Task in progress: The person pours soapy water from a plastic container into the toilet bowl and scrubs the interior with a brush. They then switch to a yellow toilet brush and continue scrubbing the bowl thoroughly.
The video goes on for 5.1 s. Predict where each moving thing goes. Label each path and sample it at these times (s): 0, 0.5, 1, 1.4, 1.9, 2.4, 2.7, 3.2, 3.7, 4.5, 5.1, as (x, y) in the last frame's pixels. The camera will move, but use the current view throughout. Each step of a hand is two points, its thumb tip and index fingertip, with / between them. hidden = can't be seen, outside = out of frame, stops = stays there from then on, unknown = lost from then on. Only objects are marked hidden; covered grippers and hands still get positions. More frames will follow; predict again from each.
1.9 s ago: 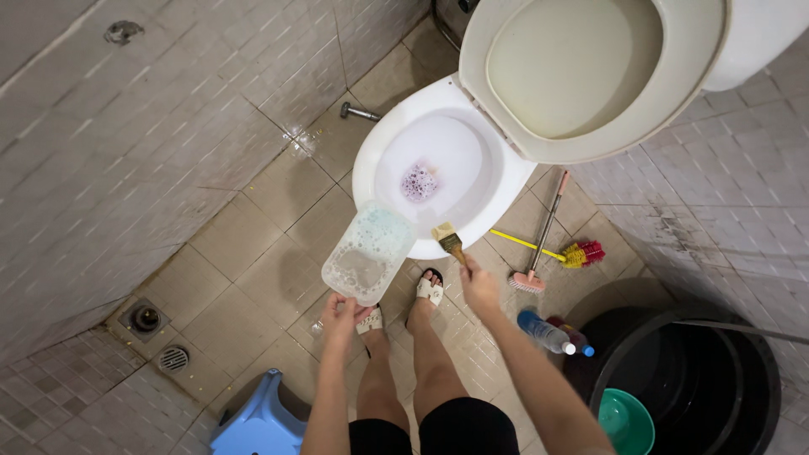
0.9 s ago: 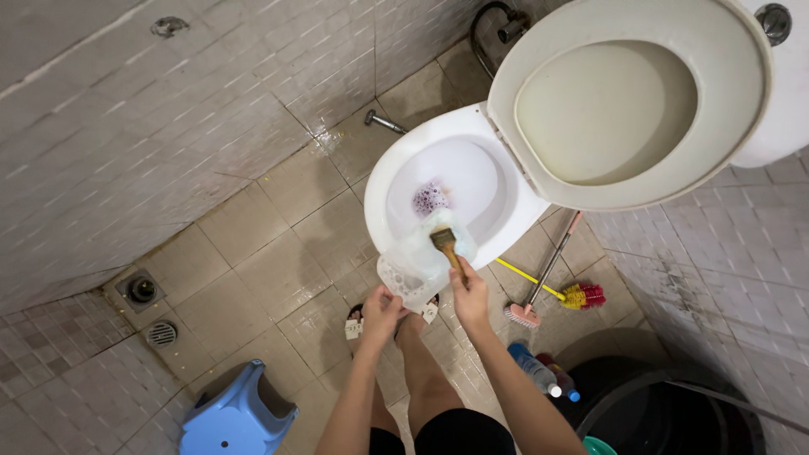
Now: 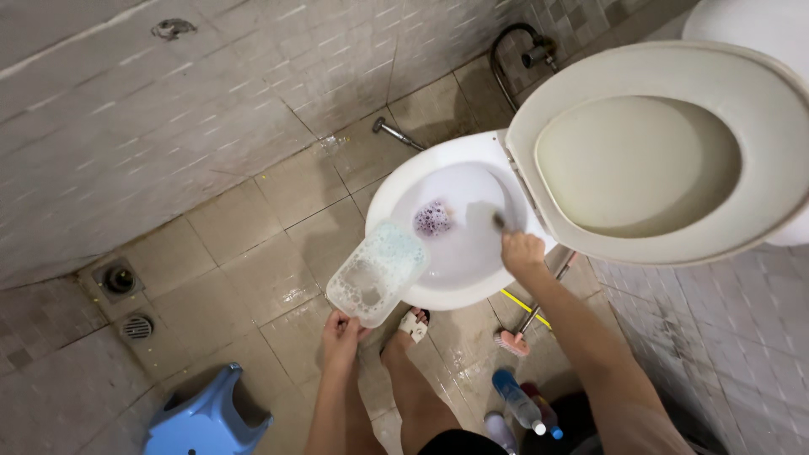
clear plastic container: (377, 274) (365, 259) (355, 259) (349, 262) (354, 255) (354, 258) (353, 258) (352, 254) (360, 261) (387, 267) (343, 268)
wooden-handled paintbrush: (501, 224) (421, 264) (484, 250) (434, 182) (500, 208) (409, 239) (470, 181) (451, 187) (443, 266) (393, 265) (441, 267)
left hand: (357, 316)/(356, 318) (350, 305)/(350, 305) (344, 306)/(341, 308) (338, 310)/(337, 313) (341, 304)/(339, 307) (340, 306)/(339, 307) (341, 304)/(339, 307) (339, 300)/(338, 301) (346, 306)/(344, 310) (367, 306)/(362, 309) (326, 315)/(324, 318)
right hand: (511, 237)/(510, 224) (433, 265)/(432, 263) (485, 251)/(493, 247) (438, 196)/(439, 193) (503, 225)/(501, 214) (415, 248)/(417, 238) (477, 191)/(480, 195) (458, 194)/(462, 203) (450, 271)/(452, 271) (409, 299)/(412, 279) (444, 265)/(453, 266)

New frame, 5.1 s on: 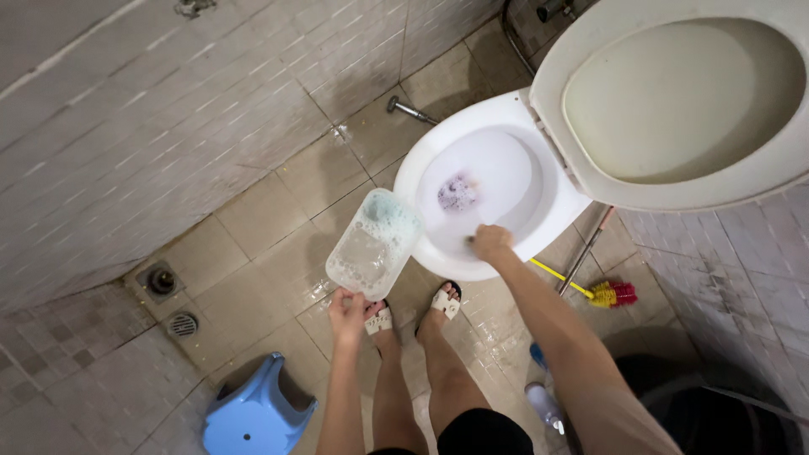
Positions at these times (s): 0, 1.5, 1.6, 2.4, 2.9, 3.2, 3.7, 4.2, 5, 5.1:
clear plastic container: (374, 245) (382, 238) (379, 237) (372, 239) (382, 238) (384, 235) (385, 233) (387, 239) (446, 246) (450, 246)
wooden-handled paintbrush: (471, 240) (531, 181) (520, 181) (429, 175) (482, 144) (436, 184) (473, 159) (524, 160) (491, 235) (488, 241)
left hand: (362, 293)/(359, 295) (369, 286)/(368, 289) (366, 285)/(366, 289) (363, 290)/(363, 291) (370, 286)/(369, 287) (373, 285)/(371, 287) (375, 282)/(373, 284) (374, 289)/(371, 290) (422, 286)/(416, 286) (423, 288)/(418, 289)
right hand: (475, 237)/(483, 238) (524, 204)/(526, 202) (504, 221)/(507, 213) (440, 183)/(435, 186) (489, 151)/(494, 154) (443, 199)/(445, 200) (476, 179)/(478, 179) (522, 183)/(522, 176) (505, 269)/(507, 252) (498, 273)/(504, 259)

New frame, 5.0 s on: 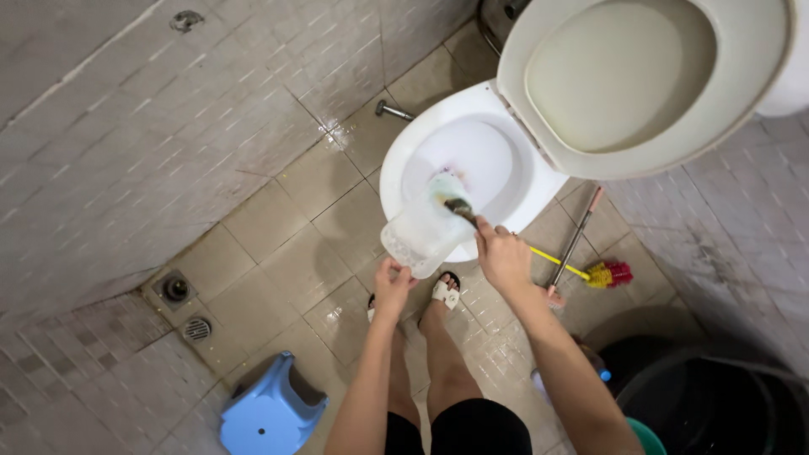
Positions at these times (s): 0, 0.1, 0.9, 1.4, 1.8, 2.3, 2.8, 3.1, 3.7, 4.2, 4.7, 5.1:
clear plastic container: (427, 230) (431, 229) (371, 245) (349, 255) (350, 259) (371, 255) (379, 255) (378, 255) (371, 228) (334, 233) (367, 222) (375, 215)
wooden-handled paintbrush: (460, 209) (459, 216) (476, 253) (408, 214) (447, 258) (466, 257) (495, 242) (549, 189) (527, 161) (399, 239) (447, 210) (409, 207)
left hand: (408, 269)/(403, 270) (410, 270)/(405, 273) (362, 292)/(360, 295) (343, 302)/(340, 306) (342, 306)/(339, 307) (358, 299)/(357, 301) (365, 298)/(364, 301) (362, 299)/(359, 301) (366, 276)/(365, 281) (336, 282)/(337, 283) (365, 268)/(364, 273) (367, 259)/(363, 263)
right hand: (475, 237)/(477, 223) (471, 243)/(477, 232) (484, 275)/(483, 277) (425, 229)/(421, 234) (472, 278)/(469, 274) (487, 279)/(482, 282) (517, 261)/(514, 265) (562, 211)/(556, 217) (531, 183)/(533, 182) (413, 246)/(397, 231) (480, 243)/(476, 228) (433, 227)/(430, 210)

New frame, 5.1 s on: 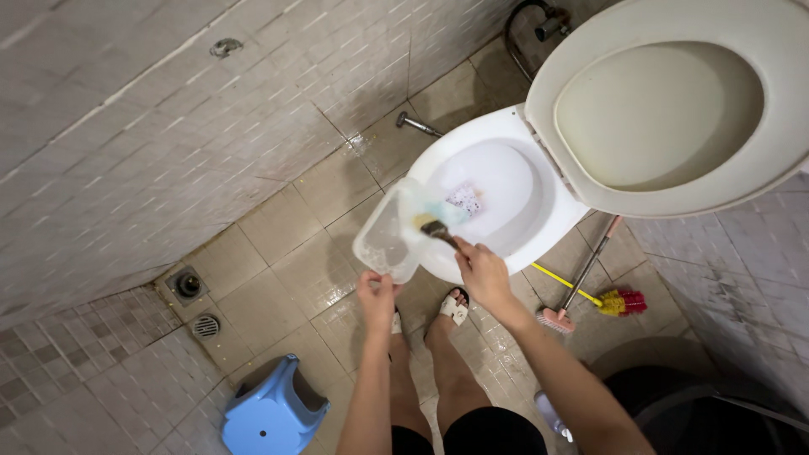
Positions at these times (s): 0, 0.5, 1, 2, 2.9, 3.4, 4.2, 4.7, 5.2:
clear plastic container: (399, 231) (362, 240) (383, 247) (393, 249) (408, 255) (417, 262) (488, 249) (422, 259) (392, 259)
wooden-handled paintbrush: (436, 230) (463, 274) (480, 276) (543, 251) (546, 251) (522, 261) (538, 263) (496, 269) (463, 268)
left hand: (388, 274)/(384, 279) (358, 286)/(357, 289) (376, 293)/(373, 298) (385, 294)/(382, 298) (395, 298)/(391, 301) (404, 303)/(398, 304) (465, 290)/(457, 289) (409, 300)/(402, 303) (383, 302)/(378, 304)
right hand: (458, 253)/(457, 235) (483, 309)/(477, 289) (504, 311)/(503, 298) (556, 275)/(555, 277) (558, 274)/(556, 268) (540, 279)/(531, 271) (540, 285)/(548, 272) (513, 286)/(514, 276) (470, 296)/(474, 281)

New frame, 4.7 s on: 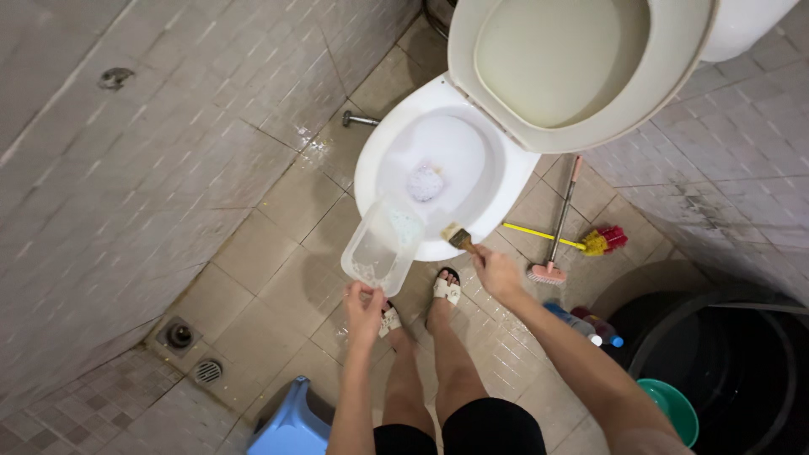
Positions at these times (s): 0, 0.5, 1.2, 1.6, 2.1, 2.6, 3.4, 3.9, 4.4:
clear plastic container: (383, 246) (349, 258) (376, 158) (343, 153) (387, 280) (358, 425) outside outside outside
wooden-handled paintbrush: (461, 239) (422, 248) (418, 145) (507, 154) (511, 217) (414, 407) hidden hidden hidden
left hand: (380, 289)/(373, 294) (357, 298)/(353, 302) (389, 223)/(383, 216) (373, 223)/(364, 223) (395, 303)/(394, 307) (365, 340)/(360, 338) outside outside outside
right hand: (481, 251)/(481, 242) (440, 271)/(441, 255) (426, 152)/(425, 138) (517, 184)/(516, 166) (520, 221)/(521, 214) (467, 315)/(450, 294) outside unknown

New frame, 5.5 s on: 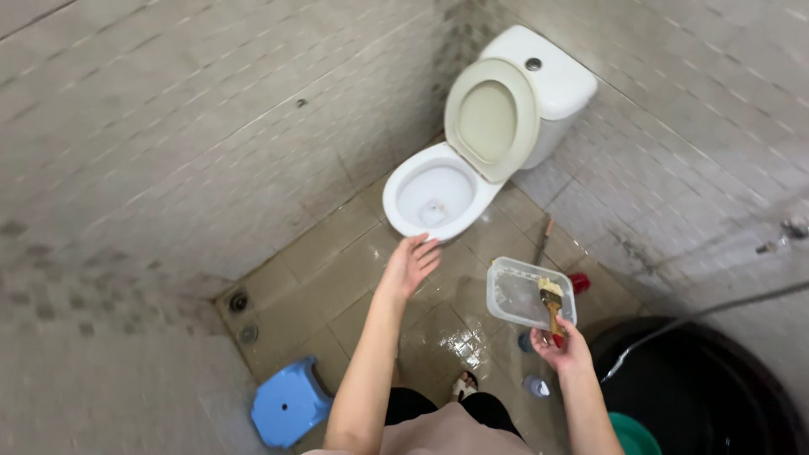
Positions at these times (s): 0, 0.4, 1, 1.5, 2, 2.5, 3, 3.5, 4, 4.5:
clear plastic container: (530, 294) (532, 312) (485, 307) (463, 293) (479, 311) stops
wooden-handled paintbrush: (552, 302) (547, 330) (502, 309) (478, 289) (486, 306) stops
yellow and red toilet brush: (578, 283) (578, 283) (578, 283) (578, 283) (578, 283) (534, 289) (567, 279) (550, 190) (450, 197) (453, 214)
pink long-handled scrub brush: (542, 246) (542, 246) (542, 246) (542, 246) (542, 246) (542, 246) (545, 289) (480, 251) stops
left hand: (415, 237)/(428, 235) (420, 263)/(423, 261) (446, 284)/(450, 286) (451, 291)/(451, 291) (462, 284)/(459, 278) (464, 295)/(464, 287) (461, 282)/(460, 277) (436, 273)/(431, 275) (409, 254)/(404, 257) (383, 235)/(378, 233)
right hand: (559, 316)/(551, 315) (550, 336)/(539, 342) (500, 312)/(498, 316) (478, 294)/(483, 298) (503, 291)/(508, 286) (498, 282)/(498, 275) (566, 267)/(568, 270) (541, 212)/(542, 211) (453, 193)/(454, 190) (461, 208)/(463, 203)

